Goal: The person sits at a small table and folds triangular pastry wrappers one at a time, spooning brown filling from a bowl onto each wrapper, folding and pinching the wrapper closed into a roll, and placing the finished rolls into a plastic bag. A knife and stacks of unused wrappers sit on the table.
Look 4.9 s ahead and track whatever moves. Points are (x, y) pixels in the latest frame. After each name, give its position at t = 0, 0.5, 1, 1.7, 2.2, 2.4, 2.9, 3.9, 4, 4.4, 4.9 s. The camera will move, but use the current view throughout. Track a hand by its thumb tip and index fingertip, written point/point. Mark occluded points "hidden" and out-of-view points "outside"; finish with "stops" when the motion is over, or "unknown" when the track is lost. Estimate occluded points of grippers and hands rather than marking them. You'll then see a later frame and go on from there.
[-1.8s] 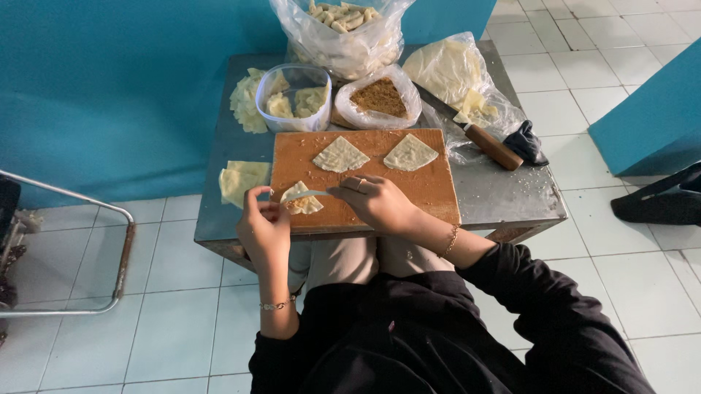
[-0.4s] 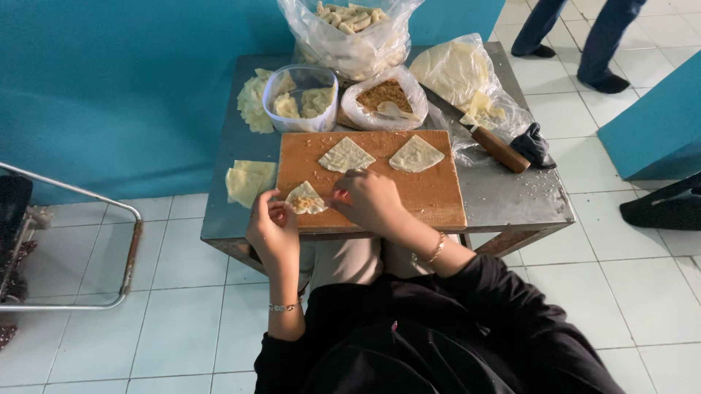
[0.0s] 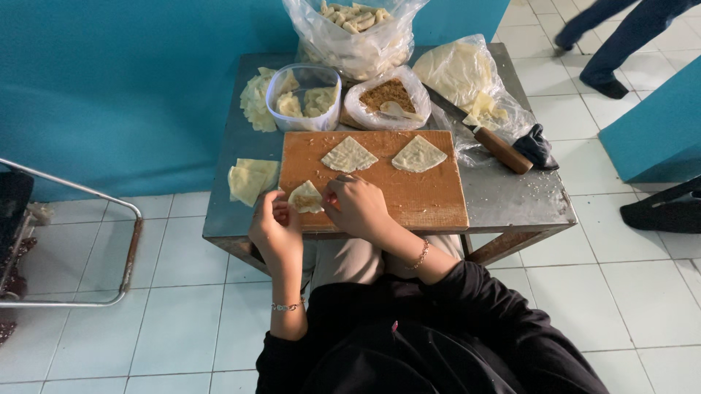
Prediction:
left hand: (289, 204)/(281, 194) (289, 208)/(281, 195) (297, 199)/(289, 187) (300, 215)/(305, 187) (300, 208)/(300, 191) (298, 208)/(297, 196) (299, 206)/(292, 201) (299, 204)/(293, 197) stops
right hand: (324, 203)/(330, 198) (323, 205)/(330, 200) (322, 209)/(328, 203) (318, 201)/(323, 167) (306, 218)/(301, 172) (308, 210)/(294, 179) (309, 204)/(306, 198) (310, 208)/(304, 199) (308, 205)/(306, 198) (307, 205)/(303, 195) (308, 200)/(307, 189)

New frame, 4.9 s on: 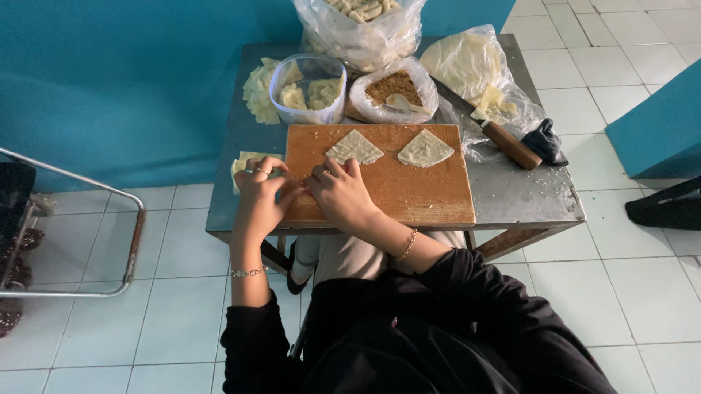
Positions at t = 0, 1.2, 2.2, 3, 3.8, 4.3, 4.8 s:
small translucent plastic spoon: (407, 105) (407, 105) (407, 105) (402, 99) (411, 111) (382, 135) (373, 139)
left hand: (303, 192)/(297, 187) (302, 183)/(305, 177) (329, 154)/(318, 151) (334, 153)/(329, 146) (330, 148)/(327, 136) (336, 153)/(332, 142) (342, 156)/(337, 149)
right hand: (311, 193)/(310, 183) (323, 182)/(310, 173) outside (417, 98)/(415, 94) (427, 110)/(424, 109) (402, 131)/(398, 126) (408, 152)/(390, 136)

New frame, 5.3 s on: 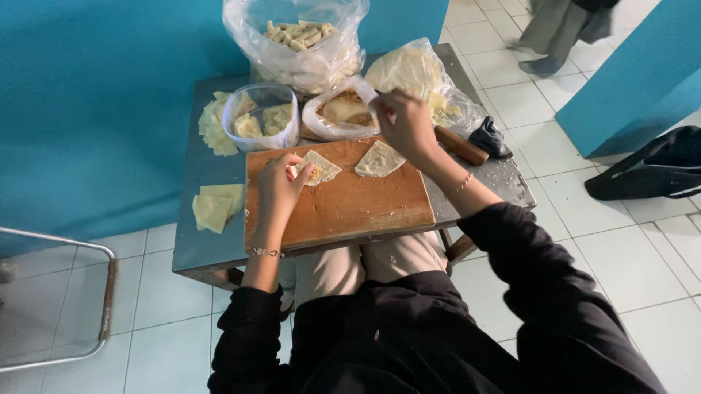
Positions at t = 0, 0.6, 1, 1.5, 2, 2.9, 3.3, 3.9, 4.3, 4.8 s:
small translucent plastic spoon: (359, 108) (364, 110) (363, 126) (336, 149) (336, 148) (408, 145) (405, 149) (406, 152) (402, 148) (374, 107)
left hand: (312, 167)/(300, 165) (304, 167)/(298, 161) (299, 167)/(301, 162) (300, 170)/(299, 163) (297, 170)/(301, 161) (303, 171)/(301, 169) (302, 171)/(300, 169) stops
right hand: (378, 108)/(373, 106) (383, 103)/(381, 102) (386, 117)/(383, 115) (350, 141)/(347, 138) (349, 139)/(346, 136) (433, 141)/(425, 135) (437, 150)/(426, 144) (435, 152)/(421, 149) (432, 148)/(418, 144) (397, 109)/(389, 96)

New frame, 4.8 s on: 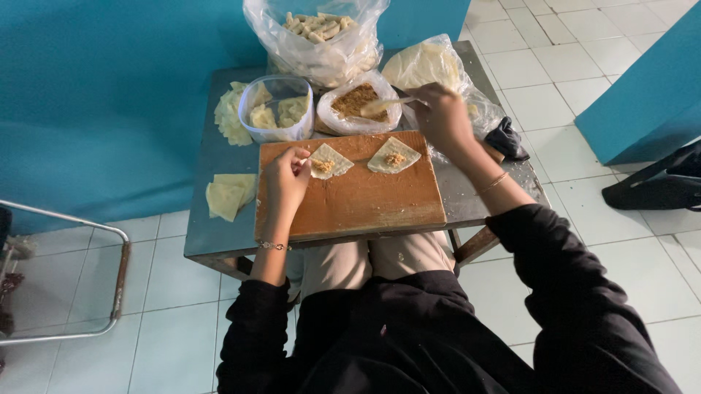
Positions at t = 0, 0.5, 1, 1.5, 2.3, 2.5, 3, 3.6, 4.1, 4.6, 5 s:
left hand: (310, 162)/(307, 156) (311, 160)/(311, 149) (313, 163)/(321, 149) (312, 174)/(325, 152) (321, 170)/(325, 152) (320, 167)/(326, 153) (318, 162)/(323, 148) (322, 160)/(322, 154) (320, 156)/(319, 152) (318, 169)/(314, 161) (318, 157)/(314, 154)
right hand: (412, 106)/(405, 93) (341, 169)/(353, 160) (336, 165)/(344, 142) (335, 162)/(345, 134) (331, 169)/(339, 134) (330, 178)/(333, 131) (331, 165)/(328, 126) (324, 159)/(327, 144) (329, 169)/(327, 166) (331, 168)/(331, 161) (332, 160)/(333, 155)

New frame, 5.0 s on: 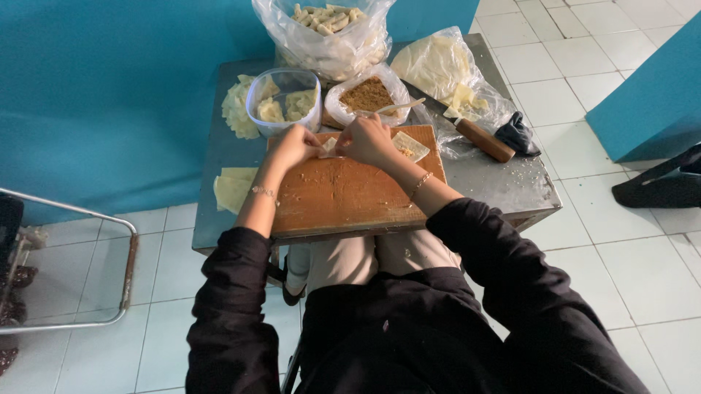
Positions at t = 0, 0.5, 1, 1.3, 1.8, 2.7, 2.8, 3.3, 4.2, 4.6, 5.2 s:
triangular pastry wrapper: (330, 149) (326, 151) (329, 147) (327, 145) (328, 141) (329, 135) (331, 134) hidden hidden hidden hidden
left hand: (324, 151)/(320, 148) (319, 148)/(324, 143) (324, 151)/(329, 143) (330, 150)/(324, 146) (328, 143)/(328, 141) (318, 135)/(327, 131) (319, 134)/(326, 131) (313, 136)/(319, 122) (377, 155)/(375, 154) (396, 144)/(392, 138) (400, 163)/(406, 139)
right hand: (339, 155)/(340, 149) (335, 156)/(335, 151) (337, 152)/(336, 146) (336, 153)/(337, 147) (338, 148)/(337, 143) (343, 140)/(334, 134) (341, 139)/(334, 133) (352, 105)/(346, 94) (421, 155)/(429, 150) (414, 150)/(419, 139) (412, 148)/(411, 119)

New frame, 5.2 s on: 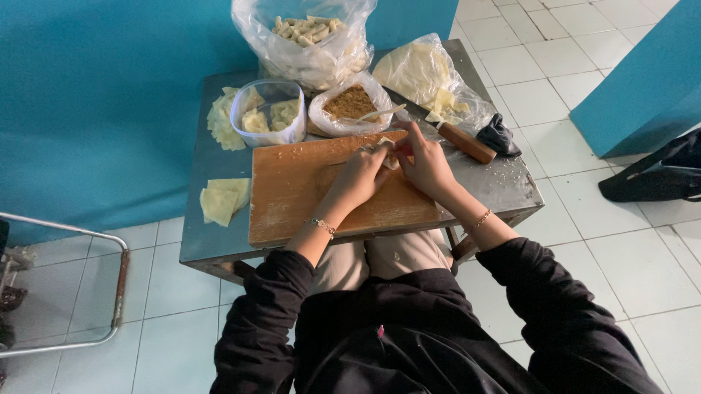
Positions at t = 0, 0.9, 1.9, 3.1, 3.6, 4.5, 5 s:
triangular pastry wrapper: (389, 153) (389, 150) (386, 146) (382, 144) (380, 142) (383, 139) hidden
left hand: (388, 168)/(392, 144) (384, 153)/(382, 145) (381, 159)/(381, 151) (379, 153)/(374, 151) (375, 146)/(373, 146) (365, 141)/(369, 135) (233, 199)/(233, 188)
right hand: (399, 153)/(396, 124) (397, 153)/(387, 126) (392, 160)/(389, 151) (389, 156)/(387, 150) (393, 152)/(387, 146) (392, 151)/(384, 137) (400, 113)/(391, 101)

